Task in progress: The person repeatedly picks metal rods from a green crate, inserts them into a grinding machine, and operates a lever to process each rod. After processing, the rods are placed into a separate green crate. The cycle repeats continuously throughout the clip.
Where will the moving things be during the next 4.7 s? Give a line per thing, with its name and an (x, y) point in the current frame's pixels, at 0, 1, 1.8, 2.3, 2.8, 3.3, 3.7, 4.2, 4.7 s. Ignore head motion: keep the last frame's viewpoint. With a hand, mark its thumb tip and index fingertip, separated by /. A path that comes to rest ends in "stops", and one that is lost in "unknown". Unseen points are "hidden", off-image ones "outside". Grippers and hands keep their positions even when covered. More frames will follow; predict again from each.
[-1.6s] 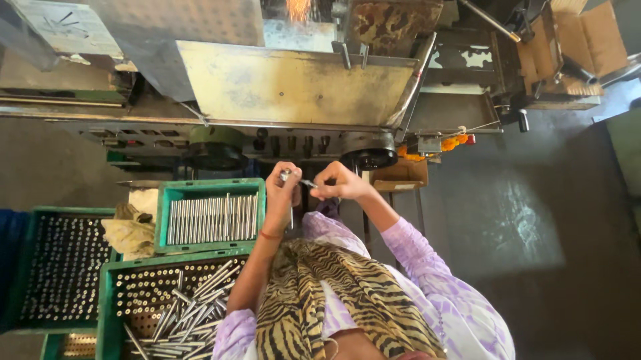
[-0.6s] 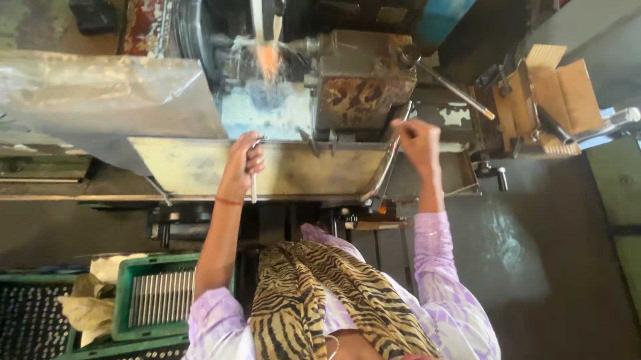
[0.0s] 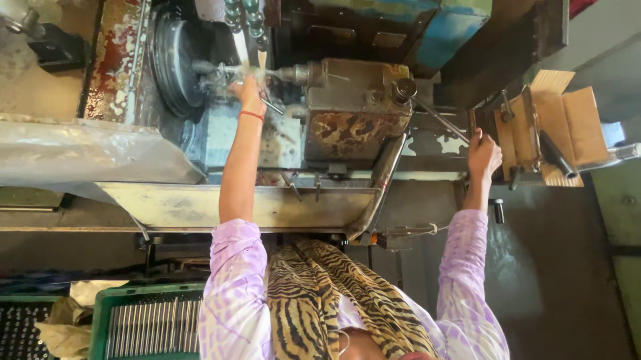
ring-shaped steel drive clamp with screw: hidden hidden hidden hidden (234, 59) (232, 73) (221, 71) (221, 70) hidden
ring-shaped steel drive clamp with screw: (222, 71) (222, 71) (223, 69) (231, 70) (230, 64) (226, 75) (212, 77) (213, 75) (206, 59)
slim steel rod: (268, 103) (264, 107) (262, 102) (264, 98) (261, 73) (258, 82) (248, 75) stops
slim steel rod: (250, 72) (250, 72) (247, 71) (255, 82) (257, 75) (252, 83) (241, 77) (241, 76) (233, 85)
left hand: (253, 58)/(247, 65) (251, 68)/(248, 68) (244, 65)/(239, 62) (253, 59)/(245, 57) (257, 48)/(242, 45) (253, 60)/(235, 58) (243, 59)/(219, 59) (244, 57)/(215, 56) (227, 57)/(224, 61)
right hand: (477, 119)/(477, 136) (482, 124)/(478, 140) (484, 125)/(480, 140) (484, 125)/(480, 141) (487, 125)/(484, 141) (487, 125)/(484, 140) (483, 128)/(479, 143) (481, 141)/(480, 150) (417, 229)/(420, 236)

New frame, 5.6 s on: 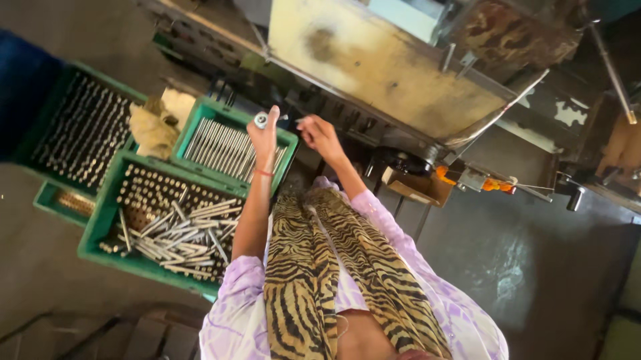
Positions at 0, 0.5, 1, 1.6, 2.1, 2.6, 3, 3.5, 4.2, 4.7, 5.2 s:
small metal tightening key: (299, 120) (279, 133) (279, 132) (354, 149) (350, 157) (328, 145) (330, 159) (338, 155) (353, 168) (363, 167) (340, 182)
ring-shaped steel drive clamp with screw: (261, 120) (256, 149) (245, 130) (326, 138) (325, 146) (301, 137) (315, 161) (313, 143) (326, 147) (332, 149) (322, 154)
slim steel rod: (261, 122) (256, 151) (245, 132) hidden hidden hidden hidden hidden hidden hidden hidden
slim steel rod: hidden hidden hidden hidden hidden (295, 150) (308, 166) (294, 176) (309, 175) (322, 169) (313, 166)
left hand: (276, 103)/(273, 121) (266, 131)/(256, 150) (257, 122)/(260, 130) (256, 180)/(256, 178) (234, 188)/(232, 187) (299, 150)/(296, 128) (322, 171)/(318, 153) (326, 148)/(323, 145) (340, 157)/(338, 148) (348, 156)/(343, 150) (332, 160)/(331, 157)
right hand: (307, 115)/(301, 125) (276, 122)/(274, 134) (265, 126)/(265, 119) (347, 147)/(348, 141) (342, 157)/(344, 150) (325, 147)/(322, 140) (340, 152)/(331, 159) (334, 155)/(342, 151) (346, 175)/(346, 175) (358, 183)/(357, 179) (336, 194)/(338, 196)

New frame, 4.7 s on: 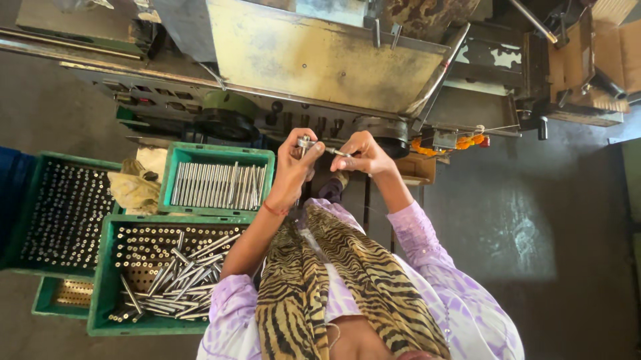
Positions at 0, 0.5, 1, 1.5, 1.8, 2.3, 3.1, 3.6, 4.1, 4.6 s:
long steel tailstock lever: (531, 18) (531, 18) (531, 18) (531, 18) (531, 18) (508, 19) stops
small metal tightening key: (339, 153) (323, 172) (357, 153) (427, 87) (503, 40) hidden hidden hidden hidden hidden
ring-shaped steel drive clamp with screw: (304, 144) (298, 152) (229, 161) (283, 68) outside hidden hidden hidden hidden hidden
slim steel rod: (301, 165) (293, 165) (246, 178) (290, 101) (326, 36) outside outside outside outside outside
left hand: (322, 145)/(314, 141) (309, 154)/(307, 153) (221, 153)/(229, 164) (275, 66)/(276, 78) (331, 8)/(330, 8) outside outside outside outside outside
right hand: (339, 168)/(337, 167) (322, 184)/(325, 187) (347, 152)/(351, 159) (417, 76)/(417, 87) (508, 26)/(505, 40) (539, 22)/(536, 43) (545, 29)/(537, 49) stops

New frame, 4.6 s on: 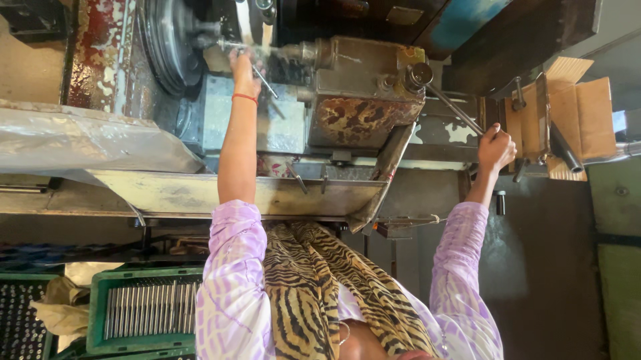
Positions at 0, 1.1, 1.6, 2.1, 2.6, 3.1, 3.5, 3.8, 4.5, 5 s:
long steel tailstock lever: (457, 110) (458, 110) (458, 110) (456, 114) (457, 117) (466, 120) stops
ring-shaped steel drive clamp with screw: (224, 45) (227, 43) (211, 51) (210, 54) (209, 52) (193, 21) (195, 161) (173, 239) (135, 303) (157, 296)
ring-shaped steel drive clamp with screw: hidden (238, 37) (221, 43) (220, 44) (221, 42) (221, 42) (221, 42) hidden hidden hidden
slim steel rod: (248, 47) (255, 57) (241, 61) (241, 59) (240, 59) (233, 49) (195, 188) (172, 268) (123, 349) (138, 349)
slim steel rod: (262, 80) (267, 50) (250, 51) (250, 48) (253, 47) (253, 47) (253, 47) hidden hidden hidden
left hand: (249, 38)/(236, 31) (259, 29)/(239, 24) (242, 32)/(220, 30) (238, 31)/(216, 30) (237, 27)/(212, 25) (221, 15)/(213, 22) (215, 160)/(213, 169) (188, 232)/(187, 242) (150, 292)/(153, 293) (171, 284)/(159, 290)
right hand: (498, 115)/(492, 131) (503, 114)/(496, 130) (502, 114)/(496, 129) (492, 126)/(487, 142) (482, 140)/(492, 144) (426, 212)/(429, 219) (421, 217)/(418, 221) (533, 277)/(506, 262) outside outside

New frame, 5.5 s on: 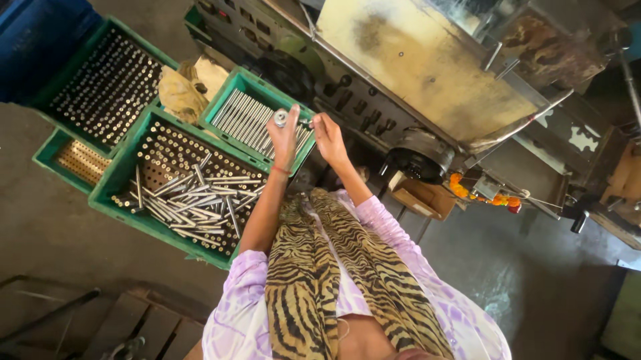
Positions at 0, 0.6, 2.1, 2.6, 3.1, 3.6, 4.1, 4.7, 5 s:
small metal tightening key: (311, 122) (307, 117) (360, 146) (354, 135) (357, 137) (370, 145) (367, 142) (383, 153) (374, 150)
ring-shaped steel drive clamp with screw: (280, 118) (269, 119) (336, 139) (331, 128) (335, 121) (347, 128) (346, 121) (356, 131) (350, 129)
slim steel rod: hidden hidden hidden (326, 137) (316, 152) (340, 138) (328, 153) (340, 162) (339, 158)
left hand: (296, 107)/(291, 124) (284, 100)/(282, 120) (278, 132)/(276, 119) (343, 134)/(338, 121) (351, 126)/(346, 126) (366, 136)/(358, 130) (361, 129)/(357, 127) (373, 135)/(366, 132) (364, 131)/(359, 129)
right hand: (315, 112)/(311, 122) (295, 110)/(292, 108) (355, 146)/(354, 141) (360, 136)/(354, 136) (360, 137)/(357, 141) (372, 148)/(370, 141) (361, 148)/(363, 151) (373, 161)/(368, 162) (368, 159)/(367, 158)

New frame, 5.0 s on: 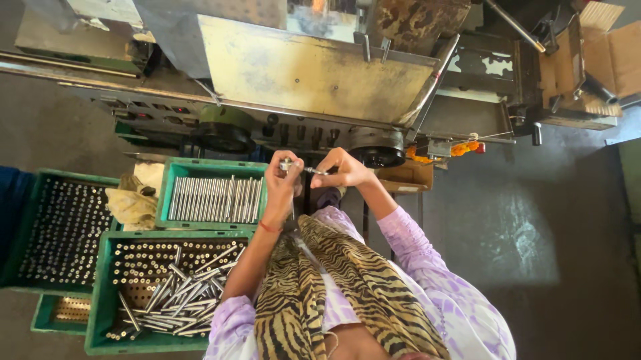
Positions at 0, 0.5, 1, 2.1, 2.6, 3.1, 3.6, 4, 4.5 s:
long steel tailstock lever: (514, 24) (514, 24) (514, 24) (497, 33) stops
small metal tightening key: (317, 172) (361, 126) hidden hidden hidden hidden hidden hidden hidden
ring-shaped steel drive clamp with screw: (286, 165) (265, 142) (315, 7) hidden hidden hidden outside outside outside
slim steel rod: (290, 195) (263, 148) (321, 45) (320, 14) (321, 16) (322, 5) outside outside outside
left hand: (299, 161)/(295, 161) (279, 139)/(273, 139) (328, 2)/(322, 4) outside outside outside outside outside outside
right hand: (316, 182)/(315, 181) (353, 125)/(365, 129) (534, 18)/(541, 23) (535, 37)/(527, 61) (536, 38)/(529, 61) (533, 45)/(526, 68) (540, 38)/(533, 62) stops

